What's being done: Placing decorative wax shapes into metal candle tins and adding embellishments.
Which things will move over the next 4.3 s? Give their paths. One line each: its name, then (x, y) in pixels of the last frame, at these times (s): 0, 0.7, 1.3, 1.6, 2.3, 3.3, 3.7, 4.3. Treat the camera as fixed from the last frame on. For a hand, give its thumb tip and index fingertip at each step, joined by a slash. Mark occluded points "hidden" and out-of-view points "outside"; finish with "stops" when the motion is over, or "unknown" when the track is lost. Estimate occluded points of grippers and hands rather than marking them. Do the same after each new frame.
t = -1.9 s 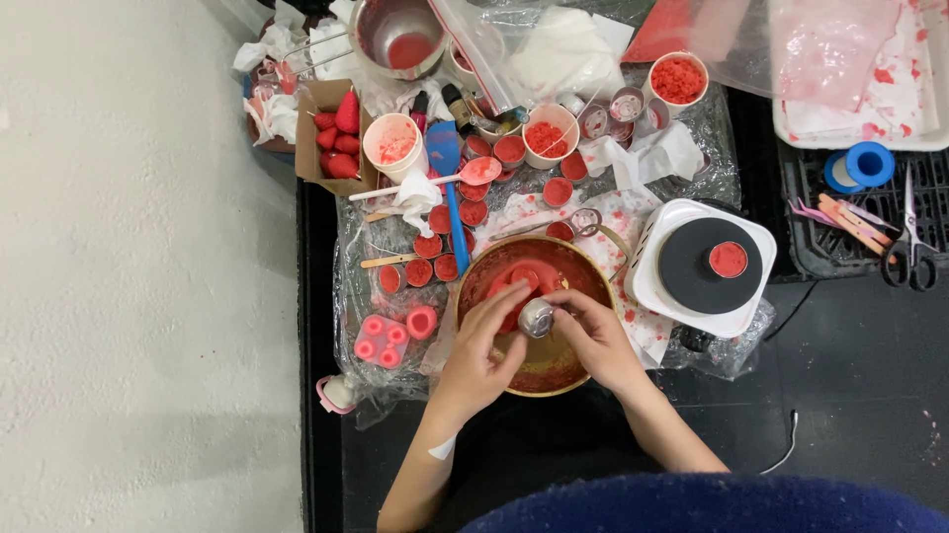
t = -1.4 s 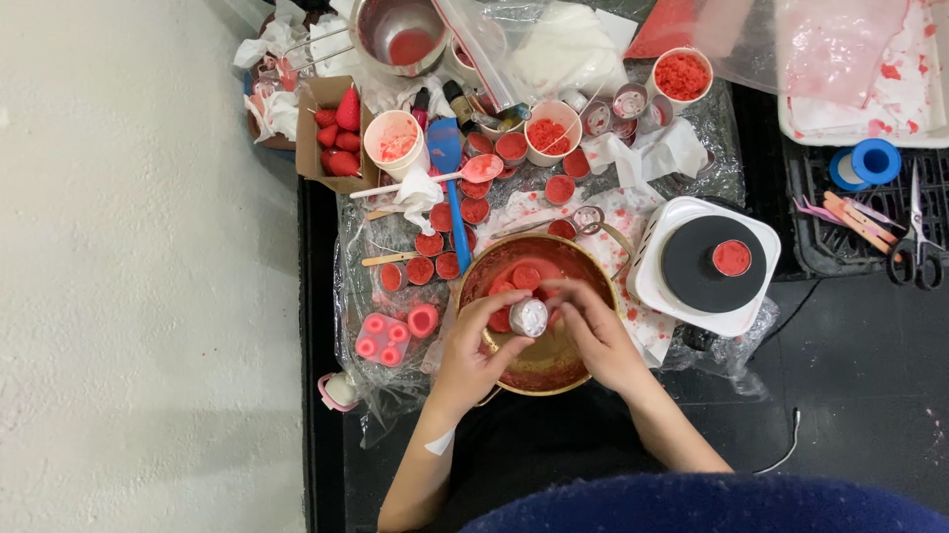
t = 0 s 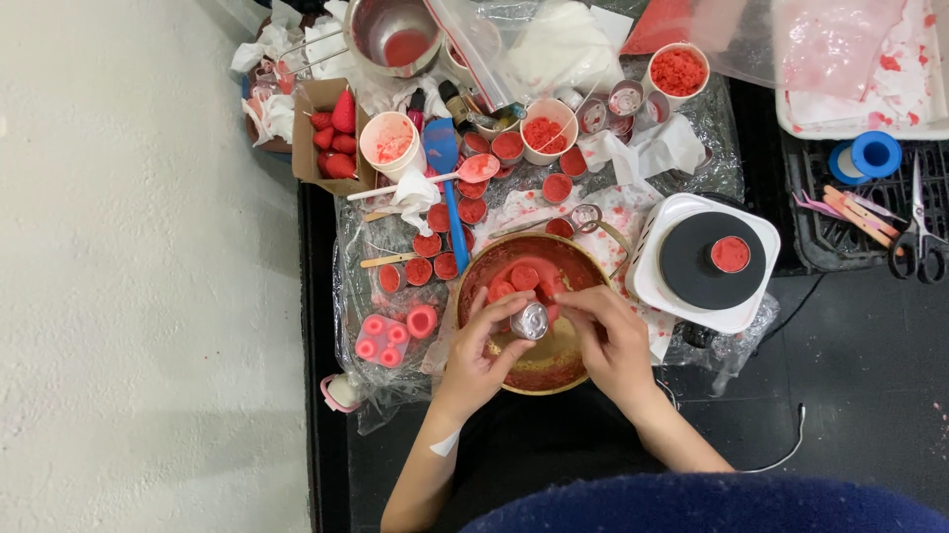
metal tealight tin with red wax: (529, 320) (513, 317) (520, 319) (521, 318) (512, 319) (511, 326) (512, 329) (517, 321)
left hand: (533, 344)/(523, 303) (520, 341)/(506, 301) (529, 343)/(514, 304) (530, 341)/(516, 307) (520, 342)/(501, 304) (517, 346)/(503, 314) (519, 351)/(487, 284) (519, 346)/(513, 307)
right hand: (569, 316)/(556, 297) (569, 324)/(544, 302) (553, 334)/(545, 319) (554, 333)/(546, 320) (545, 329)/(548, 318) (549, 325)/(540, 313) (556, 322)/(545, 307) (541, 337)/(541, 325)

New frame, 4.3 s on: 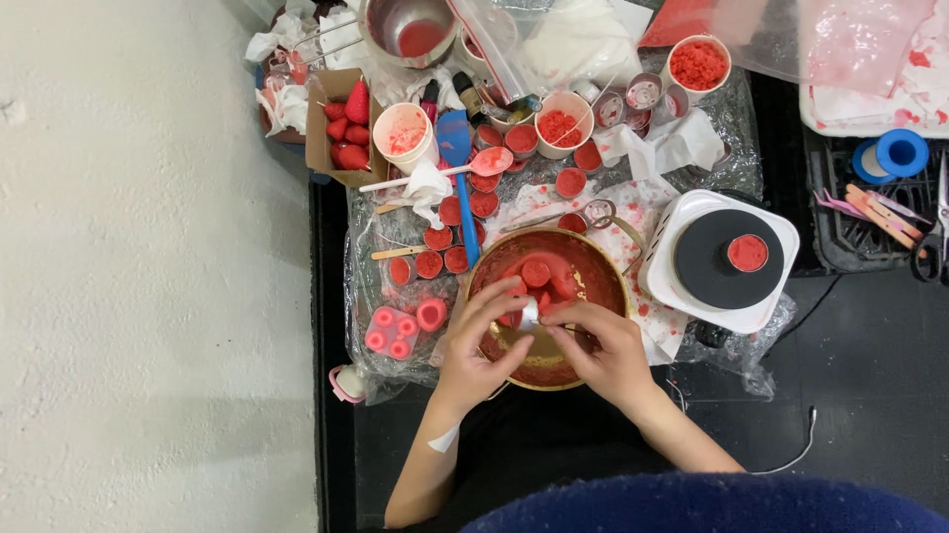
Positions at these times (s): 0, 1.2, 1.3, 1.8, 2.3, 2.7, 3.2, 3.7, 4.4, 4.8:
left hand: (528, 340)/(523, 300) (522, 331)/(503, 294) (522, 338)/(499, 295) (525, 330)/(503, 285) (526, 338)/(509, 288) (528, 336)/(516, 299) (524, 334)/(511, 305) (513, 345)/(511, 318) (524, 346)/(513, 304) (519, 345)/(506, 300)
right hand: (551, 331)/(551, 319) (552, 320)/(556, 310) (545, 325)/(557, 321) (554, 323)/(559, 314) (540, 339)/(542, 293) (542, 339)/(541, 311) (539, 340)/(539, 326) (547, 338)/(539, 338) (544, 340)/(540, 336) (551, 341)/(544, 325)

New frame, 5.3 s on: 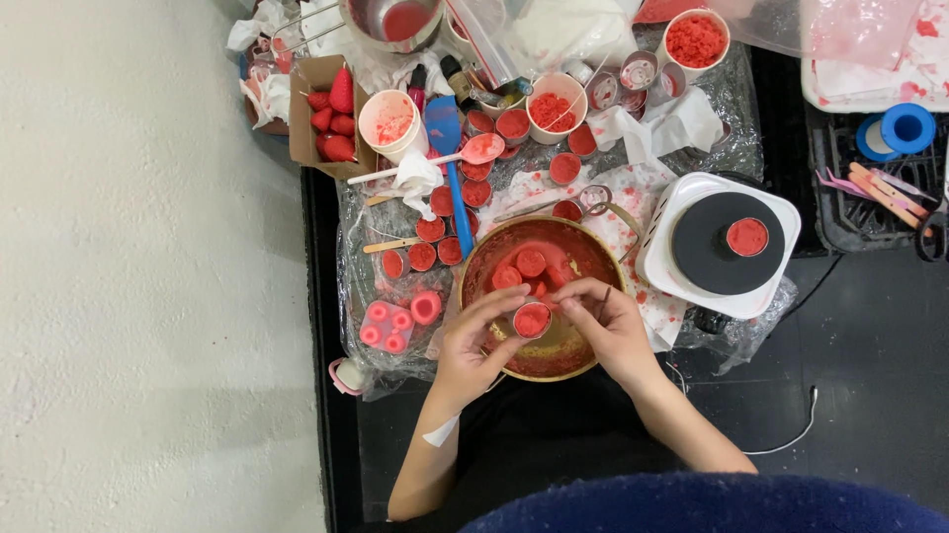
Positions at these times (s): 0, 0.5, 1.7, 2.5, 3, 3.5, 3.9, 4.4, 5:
metal tealight tin with red wax: (531, 320) (532, 321) (544, 320) (575, 289) (560, 296) (559, 303) (711, 272) (734, 270) (728, 267)
crumpled white tissue: (417, 179) (417, 179) (417, 179) (433, 197) (550, 319) (551, 321) (518, 334) (484, 349) (474, 348)
pink long-handled spoon: (434, 161) (434, 161) (434, 161) (444, 172) (461, 200) stops
left hand: (527, 340)/(522, 300) (533, 344)/(517, 291) (537, 343)/(527, 301) (423, 204)/(413, 185) (527, 300)/(539, 271) (546, 301)/(553, 279) (503, 301)/(502, 279) (468, 311)/(468, 288) (464, 309)/(464, 286)
right hand: (566, 304)/(557, 298) (552, 314)/(545, 306) (558, 329)/(545, 295) (574, 309)/(578, 268) (557, 315)/(563, 272) (547, 332)/(559, 288) (682, 296)/(700, 253) (718, 295)/(724, 246) (570, 208)/(586, 195)

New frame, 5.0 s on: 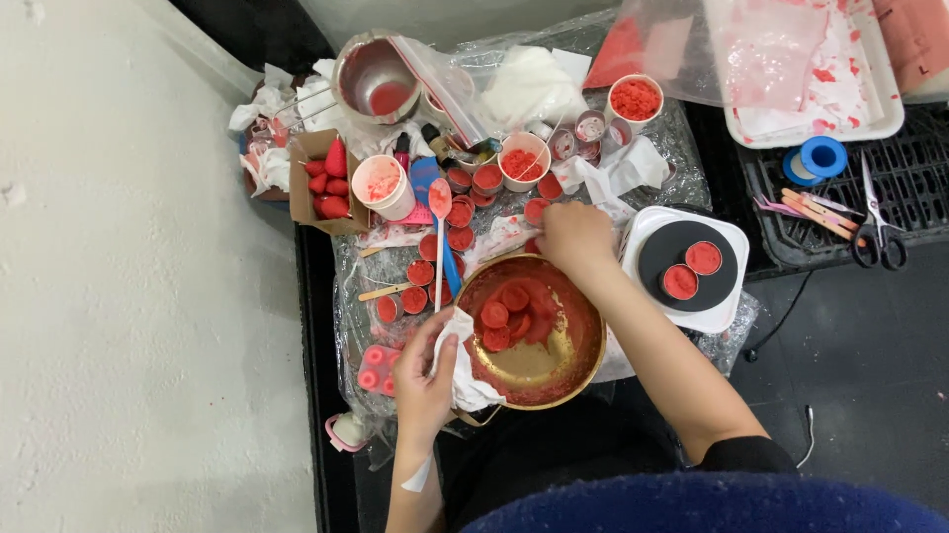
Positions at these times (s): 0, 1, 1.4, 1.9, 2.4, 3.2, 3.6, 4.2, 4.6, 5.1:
metal tealight tin with red wax: (537, 244) (494, 321) (495, 317) (511, 327) (505, 327) (500, 328) (504, 335) (509, 339) (507, 340) (506, 332)
crumpled white tissue: (463, 364) (471, 346) (474, 341) (485, 347) (478, 337) (474, 334) (478, 337) (486, 341) (485, 341) (508, 377)
left hand: (453, 337)/(452, 315) (510, 334)/(483, 297) (512, 327)/(486, 296) (524, 335)/(500, 302) (529, 345)/(493, 307) (523, 342)/(491, 311) (531, 356)/(497, 311) (532, 354)/(502, 316) (530, 354)/(500, 316) (509, 353)/(498, 306)
right hand: (543, 243)/(556, 232) (540, 299)/(533, 296) (531, 330)/(529, 317) (539, 319)/(534, 308) (542, 335)/(534, 322) (549, 335)/(539, 323) (537, 350)/(530, 340) (538, 344)/(531, 339) (541, 349)/(534, 340) (544, 341)/(538, 331)

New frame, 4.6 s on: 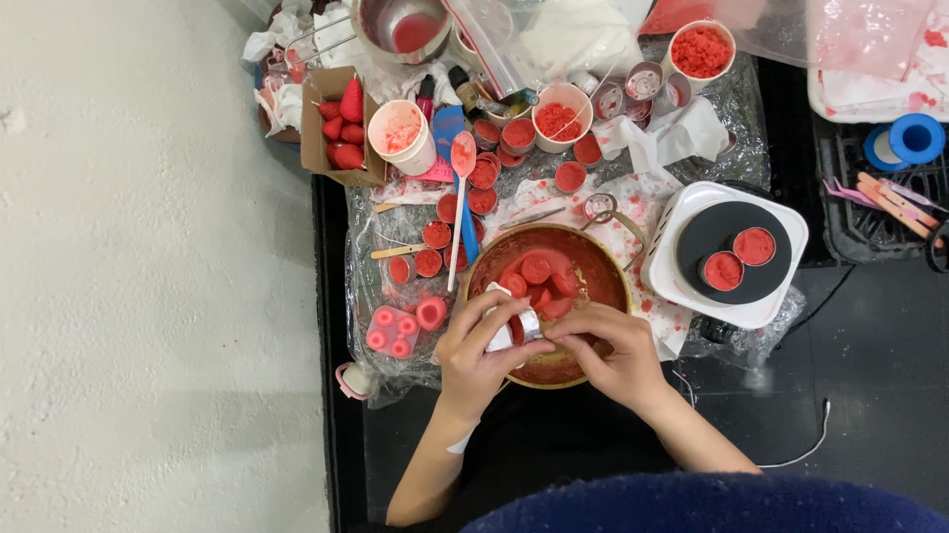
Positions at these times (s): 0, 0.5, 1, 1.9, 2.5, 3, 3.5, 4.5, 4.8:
metal tealight tin with red wax: (525, 327) (524, 318) (531, 332) (518, 319) (507, 317) (524, 311) stops
crumpled white tissue: (500, 332) (522, 372) (527, 394) (527, 381) (522, 360) (512, 379) (520, 387) stops
left hand: (548, 344)/(519, 301) (525, 341)/(518, 287) (531, 348)/(539, 301) (531, 343)/(517, 297) (535, 345)/(518, 294) (519, 326)/(513, 281) (522, 325)/(530, 290) (524, 324)/(524, 291) (520, 327)/(521, 292)
right hand: (561, 338)/(555, 328) (565, 329)/(559, 318) (563, 324)/(553, 311) (569, 310)/(565, 297) (549, 332)/(545, 315) (573, 315)/(571, 295) (551, 330)/(551, 322) (553, 322)/(550, 313) (549, 331)/(547, 325)

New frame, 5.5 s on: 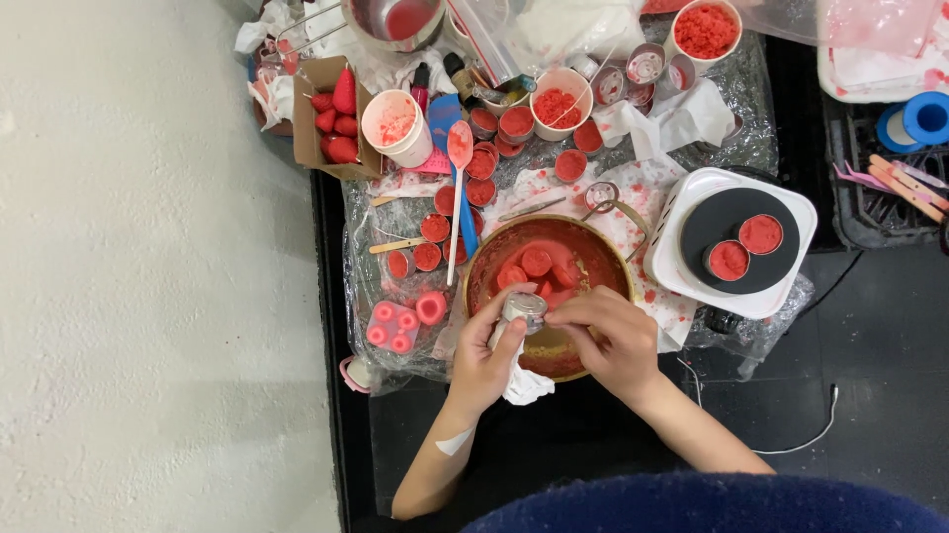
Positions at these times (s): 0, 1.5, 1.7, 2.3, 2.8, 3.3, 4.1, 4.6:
right hand: (556, 319)/(554, 311) (562, 326)/(558, 318) (557, 322)/(557, 317) (560, 326)/(559, 316) (566, 319)/(571, 314) (559, 325)/(557, 319) (560, 322)/(560, 314) (566, 337)/(558, 323)

